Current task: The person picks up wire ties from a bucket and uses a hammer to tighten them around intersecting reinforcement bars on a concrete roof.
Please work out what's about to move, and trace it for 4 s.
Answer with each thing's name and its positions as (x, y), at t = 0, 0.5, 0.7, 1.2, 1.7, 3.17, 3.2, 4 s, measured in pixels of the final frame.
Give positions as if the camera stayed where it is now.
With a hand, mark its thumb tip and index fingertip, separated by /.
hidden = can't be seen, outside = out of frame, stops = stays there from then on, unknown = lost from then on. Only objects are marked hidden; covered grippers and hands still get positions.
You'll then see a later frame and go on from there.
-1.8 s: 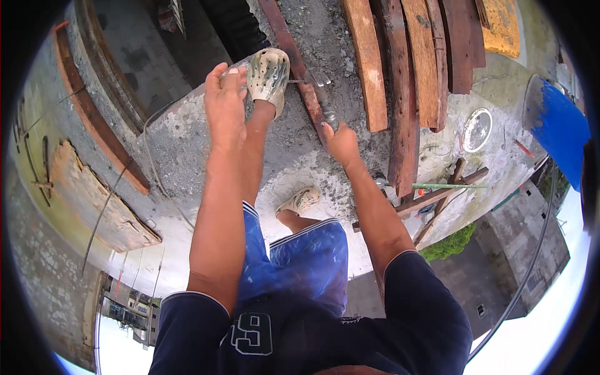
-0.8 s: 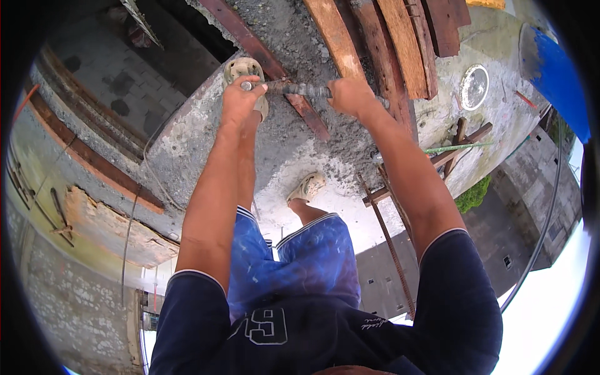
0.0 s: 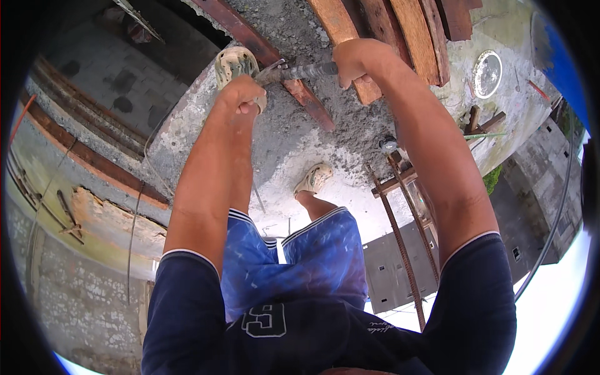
claw hammer with wrapped handle: (300, 72) (305, 101) (304, 98) (288, 96) (307, 161) (385, 137) (357, 112) (308, 102)
left hand: (266, 89)/(253, 97) (267, 96)/(260, 96) (263, 96)/(256, 97) (254, 95)/(244, 96) (260, 133)/(231, 114) (213, 95)/(189, 91) (223, 89)/(198, 84) (211, 101)/(198, 93)
right hand: (353, 81)/(357, 75) (348, 113)/(350, 111) (342, 110)/(347, 107) (319, 126)/(324, 118) (318, 191)/(313, 188) (337, 124)/(341, 119) (338, 120)/(343, 115) (327, 124)/(342, 122)

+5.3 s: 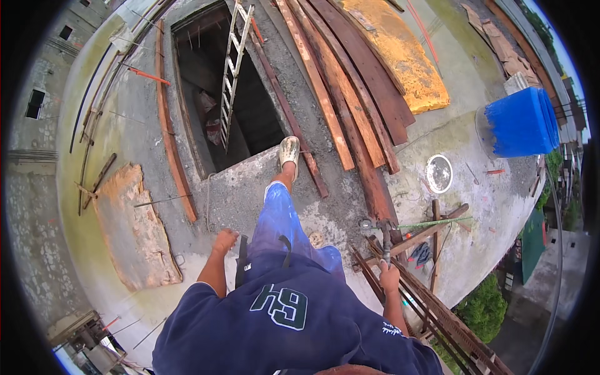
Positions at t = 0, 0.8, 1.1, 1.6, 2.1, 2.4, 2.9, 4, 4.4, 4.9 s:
claw hammer with wrapped handle: (385, 244) (380, 265) (374, 266) (378, 239) (371, 262) (381, 253) (364, 217) (189, 249) (148, 234) (125, 210)
left hand: (235, 230)/(233, 232) (223, 195)/(221, 196) (221, 201)/(220, 204) (207, 237)/(207, 239) (214, 207)/(211, 206) (215, 252)/(211, 251) (189, 277)/(187, 277) (171, 318)/(177, 316) (141, 307)/(145, 307) (125, 285)/(128, 286)
right hand: (382, 260)/(383, 268) (379, 281)/(388, 287) (372, 277)/(380, 288) (373, 245)/(379, 256) (371, 265)/(376, 274) (378, 259)/(385, 265) (364, 224)/(369, 225) (191, 248)/(199, 249) (149, 236)/(156, 236) (126, 215)/(128, 217)

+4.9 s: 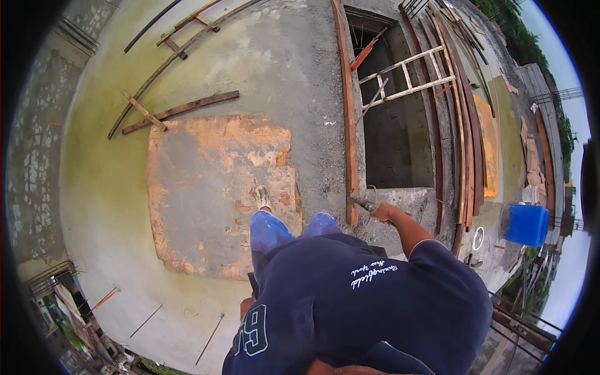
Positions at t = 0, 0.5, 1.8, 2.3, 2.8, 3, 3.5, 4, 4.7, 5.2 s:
claw hammer with wrapped handle: (367, 205) (352, 201) outside outside outside outside outside outside outside outside
left hand: (250, 289)/(251, 290) (177, 146)/(176, 149) outside outside outside outside outside outside outside outside
right hand: (371, 213)/(383, 219) (356, 204)/(365, 211) outside outside outside outside outside outside outside outside

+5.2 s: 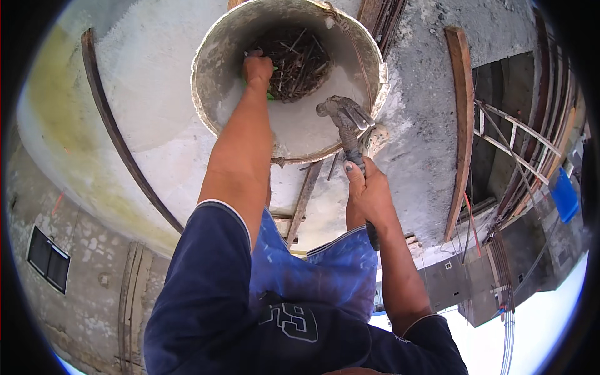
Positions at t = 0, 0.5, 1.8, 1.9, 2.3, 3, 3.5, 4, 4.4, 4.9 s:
claw hammer with wrapped handle: (353, 155) (349, 150) (344, 150) (341, 147) (342, 150) (334, 150) (331, 149) (339, 145) (336, 147) (333, 150)
small bunch of long nails: hidden hidden hidden hidden (277, 72) hidden hidden (266, 72) (284, 52) (281, 51)
left hand: (256, 55)/(254, 49) (255, 58)/(252, 53) (256, 59)/(255, 55) (256, 51)/(252, 45) (254, 61)/(255, 58) (305, 54)/(302, 58) (294, 51)/(294, 52) (267, 52)/(267, 51) (283, 55)/(283, 50) (279, 52)/(273, 52)
right hand: (342, 162)/(349, 164) (346, 161)/(348, 162) (343, 161)/(349, 159) (342, 161)/(347, 159) (340, 160)/(345, 158) (336, 163)/(339, 157) (333, 162)/(339, 155) (338, 156)/(343, 161) (337, 160)/(341, 156) (330, 163)/(337, 158)

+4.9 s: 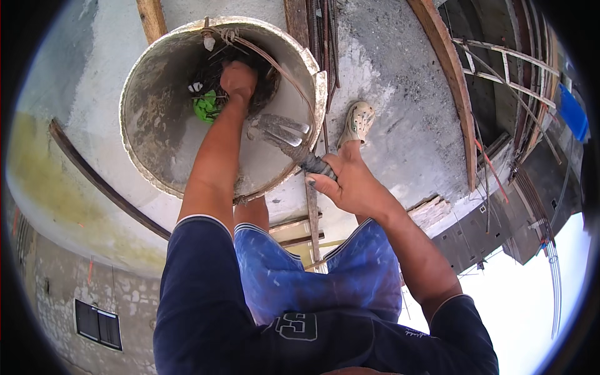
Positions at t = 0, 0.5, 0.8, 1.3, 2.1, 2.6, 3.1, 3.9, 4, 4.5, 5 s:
claw hammer with wrapped handle: (309, 161) (306, 154) (308, 149) (369, 212) (512, 236) (526, 234) (580, 150) hidden hidden hidden hidden
small bunch of long nails: (235, 69) (228, 72) (220, 83) (172, 233) (478, 258) hidden hidden hidden hidden hidden hidden
left hand: (239, 66)/(235, 68) (232, 75)/(234, 76) (225, 83)/(232, 83) (186, 245)/(179, 227) (440, 303)/(436, 280) unknown
right hand: (307, 178)/(319, 166) (307, 170)/(318, 163) (310, 163)/(322, 156) (376, 242)/(380, 221) (507, 260)/(497, 244) (521, 250)/(511, 250) (581, 166)/(570, 174) unknown

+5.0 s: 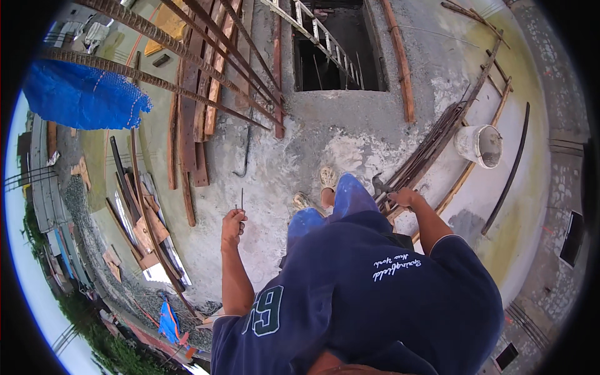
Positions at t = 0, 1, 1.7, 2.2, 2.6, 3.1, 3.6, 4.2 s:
claw hammer with wrapped handle: (386, 190) (333, 231) (324, 209) (337, 173) (336, 164) (332, 178) (339, 179) (335, 151)
small bunch of long nails: (241, 202) (294, 149) (322, 152) (338, 148) (334, 146) (336, 144) (321, 132) (295, 86)
left hand: (243, 210)/(243, 210) (288, 146)/(288, 147) (319, 148)/(318, 148) (334, 146)/(334, 144) (333, 147)/(333, 146) (330, 145)/(330, 142) (323, 133)/(320, 134) (298, 81)/(298, 82)
right hand: (388, 192)/(401, 203) (331, 228)/(324, 239) (321, 213)/(314, 216) (333, 176)/(328, 182) (331, 167)/(331, 175) (326, 179)/(321, 184) (333, 184)/(321, 185) (335, 154)/(329, 162)

